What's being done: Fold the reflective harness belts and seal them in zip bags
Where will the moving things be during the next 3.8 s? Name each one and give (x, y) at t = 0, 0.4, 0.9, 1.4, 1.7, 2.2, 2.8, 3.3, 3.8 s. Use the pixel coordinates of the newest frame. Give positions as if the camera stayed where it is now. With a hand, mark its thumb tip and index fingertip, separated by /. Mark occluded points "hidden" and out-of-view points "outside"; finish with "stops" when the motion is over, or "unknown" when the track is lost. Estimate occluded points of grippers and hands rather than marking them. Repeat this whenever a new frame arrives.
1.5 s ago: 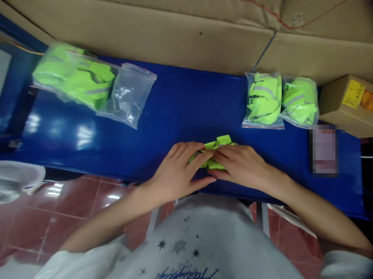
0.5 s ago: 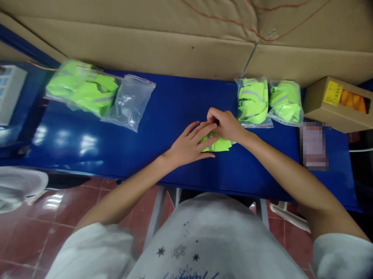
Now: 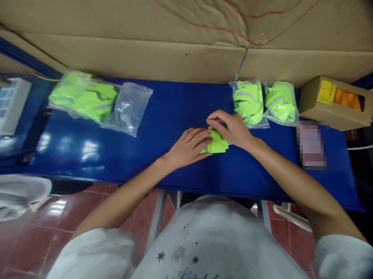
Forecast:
neon yellow reflective harness belt: (214, 142) (207, 139) (204, 143) (207, 147) (208, 151) (243, 131) (254, 129) (244, 142) (246, 149)
clear plastic zip bag: (130, 109) (130, 109) (130, 109) (130, 109) (130, 109) (137, 106) (201, 125) (208, 133) (219, 138)
left hand: (210, 154)/(214, 141) (209, 145)/(211, 130) (209, 155)/(198, 124) (212, 161)/(207, 123) (208, 158)/(213, 124) (158, 105)/(136, 82) (217, 144)/(228, 116) (221, 151)/(240, 136) (237, 157)/(252, 137)
right hand: (210, 123)/(208, 124) (211, 142)/(206, 128) (206, 147)/(197, 132) (209, 148)/(199, 143) (216, 154)/(206, 148) (242, 137)/(244, 122) (253, 126)/(250, 125) (241, 143)/(241, 141) (240, 146)/(237, 144)

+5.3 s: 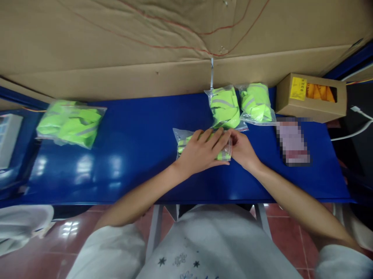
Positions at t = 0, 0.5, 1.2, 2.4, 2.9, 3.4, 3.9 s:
neon yellow reflective harness belt: (203, 149) (198, 150) (201, 162) (206, 170) stops
clear plastic zip bag: (203, 147) (198, 150) (204, 159) (206, 167) (206, 170) (210, 171) (209, 171)
left hand: (228, 164)/(229, 133) (230, 160)/(221, 137) (204, 145)/(224, 137) (213, 147)/(215, 139) (213, 147)/(216, 144) (216, 155)/(219, 142) (215, 147)/(218, 146)
right hand: (215, 144)/(224, 141) (214, 145)/(210, 144) (215, 163)/(212, 138) (217, 149)/(213, 141) (216, 147)/(216, 150) (227, 153)/(226, 153) (229, 158)/(225, 155)

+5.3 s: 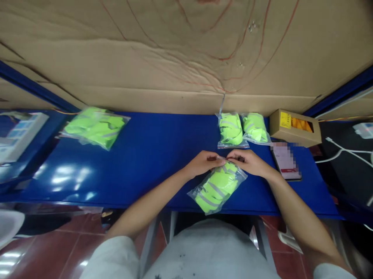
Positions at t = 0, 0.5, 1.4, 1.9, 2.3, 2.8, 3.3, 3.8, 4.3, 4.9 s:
neon yellow reflective harness belt: (218, 188) (219, 190) (217, 194) (217, 199) (218, 194) (218, 188) (218, 181) (210, 183) (214, 182) (205, 184)
clear plastic zip bag: (218, 187) (220, 188) (218, 192) (218, 198) (219, 193) (218, 187) (217, 180) (210, 182) (213, 180) (206, 183)
left hand: (228, 163)/(225, 166) (230, 167)/(224, 170) (233, 171)/(227, 170) (233, 174)/(225, 177) (232, 172)/(228, 175) (225, 162)/(223, 163) (222, 154)/(219, 156) (218, 153)/(215, 157) (227, 160)/(224, 160) (221, 159)/(216, 159)
right hand: (228, 161)/(229, 163) (228, 160)/(230, 164) (225, 158)/(230, 165) (225, 168)/(225, 167) (226, 159)/(229, 167) (229, 173)/(224, 164) (227, 162)/(228, 156) (224, 163)/(226, 166) (228, 160)/(228, 161) (222, 169)/(217, 168)

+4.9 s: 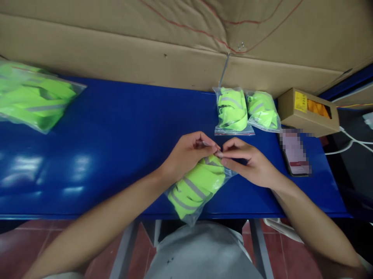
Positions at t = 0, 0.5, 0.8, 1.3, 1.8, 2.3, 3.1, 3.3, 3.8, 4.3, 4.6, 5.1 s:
neon yellow reflective harness belt: (197, 186) (202, 172) (203, 172) (206, 181) (203, 185) (200, 169) (202, 169) (202, 169) (205, 172) (208, 177) (208, 179) (209, 184)
clear plastic zip bag: (198, 184) (202, 168) (203, 169) (206, 177) (204, 182) (200, 165) (203, 164) (203, 164) (206, 167) (208, 173) (208, 175) (208, 179)
left hand: (221, 150)/(214, 149) (224, 140)/(216, 132) (225, 144)/(219, 140) (230, 155)/(223, 148) (227, 153)/(221, 151) (215, 138)/(206, 136) (219, 138)/(210, 137) (220, 139)/(210, 137) (222, 143)/(213, 142) (226, 147)/(216, 146) (228, 150)/(220, 149) (230, 155)/(220, 151)
right hand: (222, 164)/(214, 162) (230, 151)/(231, 153) (233, 149)/(232, 154) (229, 158)/(223, 149) (227, 161)/(221, 158) (236, 149)/(233, 140) (237, 150)/(239, 156) (235, 151)/(238, 152) (232, 152)/(234, 152) (232, 152)/(236, 158) (230, 154)/(231, 156) (230, 153)/(233, 158)

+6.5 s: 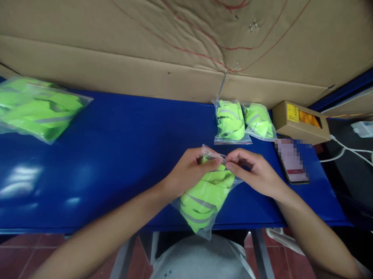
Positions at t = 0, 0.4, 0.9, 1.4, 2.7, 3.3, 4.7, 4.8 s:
neon yellow reflective harness belt: (206, 195) (205, 192) (202, 195) (204, 194) (206, 195) (207, 195) (211, 198) (212, 201)
clear plastic zip bag: (206, 192) (205, 189) (201, 192) (203, 191) (205, 192) (207, 193) (211, 197) (212, 199)

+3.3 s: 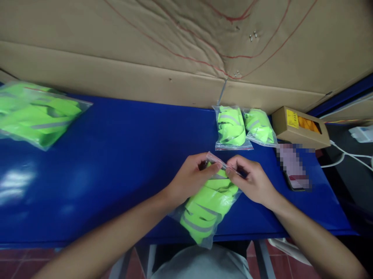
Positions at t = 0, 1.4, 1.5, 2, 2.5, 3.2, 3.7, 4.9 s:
neon yellow reflective harness belt: (209, 204) (213, 207) (214, 210) (215, 209) (216, 208) (211, 203) (213, 201) (211, 196)
clear plastic zip bag: (209, 201) (213, 206) (214, 208) (214, 207) (215, 206) (210, 200) (212, 199) (210, 194)
left hand: (224, 165)/(224, 168) (225, 167)/(223, 173) (227, 169)/(223, 176) (225, 161)/(220, 164) (226, 164)/(222, 167) (224, 162)/(221, 165) (222, 159)/(223, 163) (217, 150)/(223, 161)
right hand: (226, 169)/(230, 174) (225, 165)/(229, 171) (225, 165)/(227, 170) (227, 166)/(230, 172) (226, 169)/(228, 174) (227, 166)/(226, 167) (227, 166)/(229, 169) (230, 165)/(231, 171)

